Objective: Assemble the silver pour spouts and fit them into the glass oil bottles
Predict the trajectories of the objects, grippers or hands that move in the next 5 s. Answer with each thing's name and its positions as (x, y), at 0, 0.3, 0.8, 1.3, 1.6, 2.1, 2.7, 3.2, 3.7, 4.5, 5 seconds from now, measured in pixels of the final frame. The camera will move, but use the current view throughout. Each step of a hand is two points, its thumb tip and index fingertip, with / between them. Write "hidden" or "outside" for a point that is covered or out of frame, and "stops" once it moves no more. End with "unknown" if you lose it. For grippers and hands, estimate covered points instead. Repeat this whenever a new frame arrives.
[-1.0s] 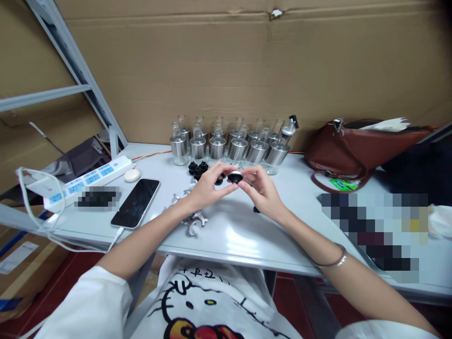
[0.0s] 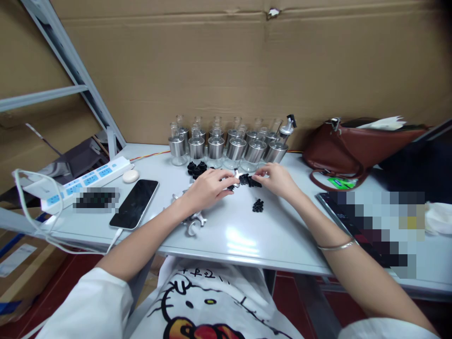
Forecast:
silver pour spout with black stopper: (235, 181) (234, 180) (233, 180) (233, 180) (233, 179) (234, 178) (238, 184) (239, 187) (239, 186) (236, 186) (241, 189)
black plastic spout lever: hidden (251, 179) (246, 164) (238, 171) (236, 170) (237, 169) (240, 174) (242, 175) (241, 173) (238, 177) (238, 180)
left hand: (232, 191)/(236, 184) (232, 193)/(234, 185) (231, 191)/(237, 184) (230, 192)/(237, 183) (231, 190)/(238, 176) (231, 189)/(235, 180) (237, 198)/(239, 186) (239, 199)/(240, 190) (236, 194)/(238, 186) (233, 196)/(233, 187) (236, 187)/(236, 187)
right hand: (253, 176)/(255, 178) (250, 180)/(254, 183) (250, 168)/(251, 173) (243, 174)/(247, 180) (242, 175)/(245, 180) (240, 175)/(245, 180) (243, 174)/(240, 178) (245, 179)/(239, 180) (243, 175)/(236, 181) (239, 176)/(233, 178) (240, 177)/(235, 185)

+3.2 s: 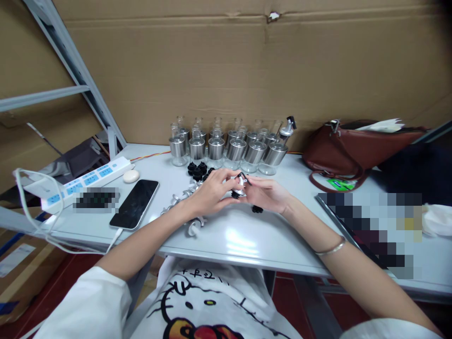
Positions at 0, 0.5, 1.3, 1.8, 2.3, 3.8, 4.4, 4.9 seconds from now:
silver pour spout with black stopper: (239, 187) (239, 186) (236, 187) (241, 189) (243, 191) (243, 193) stops
black plastic spout lever: (242, 176) (241, 174) (238, 178) (239, 181) (241, 185) (241, 182) (240, 187) (241, 187)
left hand: (239, 200)/(240, 190) (236, 195)/(238, 187) (233, 196)/(233, 188) (236, 188)/(236, 188) (234, 183)/(237, 183) (236, 185)/(236, 184) (238, 188)/(238, 186) (237, 189)/(235, 189)
right hand: (245, 180)/(239, 181) (243, 176)/(236, 182) (239, 177)/(233, 179) (240, 178)/(235, 186) (241, 179)/(234, 188) (247, 176)/(232, 194) (239, 183)/(239, 193) (238, 183)/(239, 193)

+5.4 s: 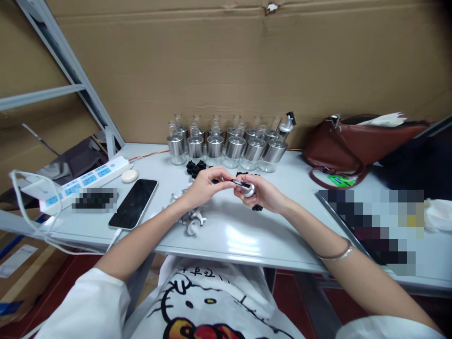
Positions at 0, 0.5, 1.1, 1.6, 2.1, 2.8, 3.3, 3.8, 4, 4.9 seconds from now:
silver pour spout with black stopper: (247, 189) (246, 192) (245, 196) (247, 197) (248, 189) (241, 189) (235, 183) (247, 165) (273, 128) (322, 73)
black plastic spout lever: (241, 183) (240, 186) (238, 191) (238, 190) (240, 181) (239, 176) (232, 174) (253, 156) (277, 120) (338, 56)
glass oil bottle with steel sleeve: (254, 150) (254, 150) (254, 150) (254, 150) (254, 150) (254, 150) (254, 150) (254, 150) (254, 150) (264, 142)
left hand: (236, 185)/(235, 184) (236, 189)/(238, 184) (237, 195)/(233, 193) (236, 194)/(232, 192) (235, 186)/(237, 173) (232, 182)/(235, 177) (227, 176)/(232, 171) (224, 177)/(232, 173) (224, 178)/(232, 177) (229, 176)/(222, 155)
right hand: (240, 176)/(240, 189) (238, 179)/(240, 194) (239, 194)/(240, 198) (240, 195)/(239, 197) (241, 180)/(241, 190) (240, 173)/(235, 192) (236, 181)/(230, 186) (248, 158)/(244, 164) (258, 132)/(264, 128) (305, 72)/(295, 82)

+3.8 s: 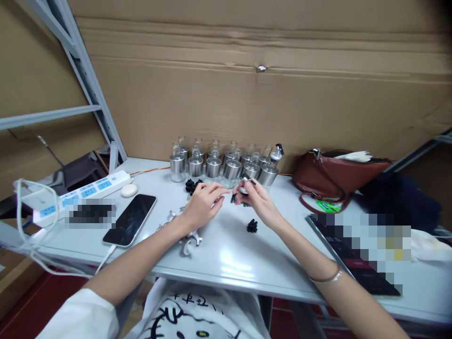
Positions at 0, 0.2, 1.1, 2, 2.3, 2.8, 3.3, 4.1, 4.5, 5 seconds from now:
silver pour spout with black stopper: (244, 187) (266, 158) (300, 123) (244, 163) (236, 167) (230, 174) (233, 177) (239, 190) (239, 191) (270, 158)
black plastic spout lever: (249, 180) (269, 151) (309, 113) (249, 153) (240, 159) (232, 163) (235, 167) (244, 177) (243, 180) (276, 147)
glass oil bottle with steel sleeve: (249, 170) (249, 170) (258, 170) (225, 225) (225, 224) (223, 224) (224, 228) (225, 233) (225, 233) (243, 193)
left hand: (222, 197)/(230, 193) (222, 198)/(229, 197) (227, 197)/(221, 177) (241, 219)/(237, 189) (240, 218)/(234, 187) (238, 217)/(234, 193) (240, 219)/(238, 190) (243, 228)/(242, 182) (244, 230)/(245, 189) (222, 188)/(226, 182)
right hand: (244, 182)/(241, 186) (254, 160)/(259, 156) (288, 121)/(282, 125) (245, 157)/(234, 163) (238, 161)/(226, 168) (234, 166)/(223, 175) (237, 172)/(223, 179) (242, 185)/(229, 190) (243, 194)/(230, 191) (265, 164)/(262, 155)

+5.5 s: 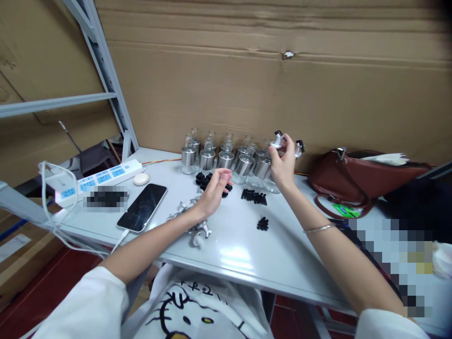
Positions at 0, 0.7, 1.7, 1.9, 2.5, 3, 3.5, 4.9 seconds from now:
silver pour spout: hidden hidden (201, 234) (202, 236) (202, 233) (232, 194) (237, 194) (237, 200)
left hand: (225, 173)/(229, 174) (216, 164)/(218, 163) (216, 182)/(211, 188) (216, 183)/(211, 189) (216, 186)/(211, 191) (228, 194)/(226, 190) (235, 189)/(230, 189) (237, 193)/(234, 194)
right hand: (271, 145)/(279, 135) (263, 164)/(277, 148) (207, 248)/(198, 239) (209, 241)/(205, 239) (209, 240)/(203, 242) (238, 197)/(240, 198) (241, 200)/(243, 201) (249, 214)/(249, 217)

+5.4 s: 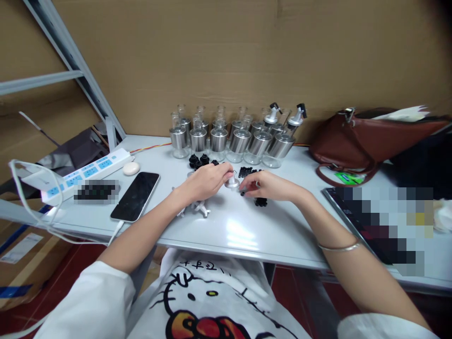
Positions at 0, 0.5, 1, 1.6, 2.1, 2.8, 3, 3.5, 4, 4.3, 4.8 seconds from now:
silver pour spout: (232, 180) (232, 180) (233, 183) (233, 184) (233, 186) (232, 186) (232, 187) (232, 186) (231, 185) (237, 175) (248, 162)
small black spout cap: (242, 193) (241, 174) (239, 173) (240, 174) (240, 173) (239, 175) (239, 176) (239, 176) (239, 176) (245, 166) (260, 154)
left hand: (231, 173)/(228, 175) (232, 174)/(229, 175) (233, 176)/(229, 179) (234, 178)/(229, 182) (232, 177)/(229, 180) (234, 176)/(230, 180) (234, 177)/(230, 181) (234, 178)/(231, 181) (233, 177)/(231, 178) (221, 168)/(224, 161) (195, 159)/(196, 161)
right hand: (245, 194)/(240, 193) (241, 174)/(239, 173) (240, 172)/(238, 172) (241, 168)/(240, 174) (238, 168)/(227, 187) (237, 171)/(228, 185) (238, 172)/(230, 184) (240, 174)/(231, 182) (239, 173)/(229, 182) (244, 164)/(233, 171) (259, 147)/(244, 160)

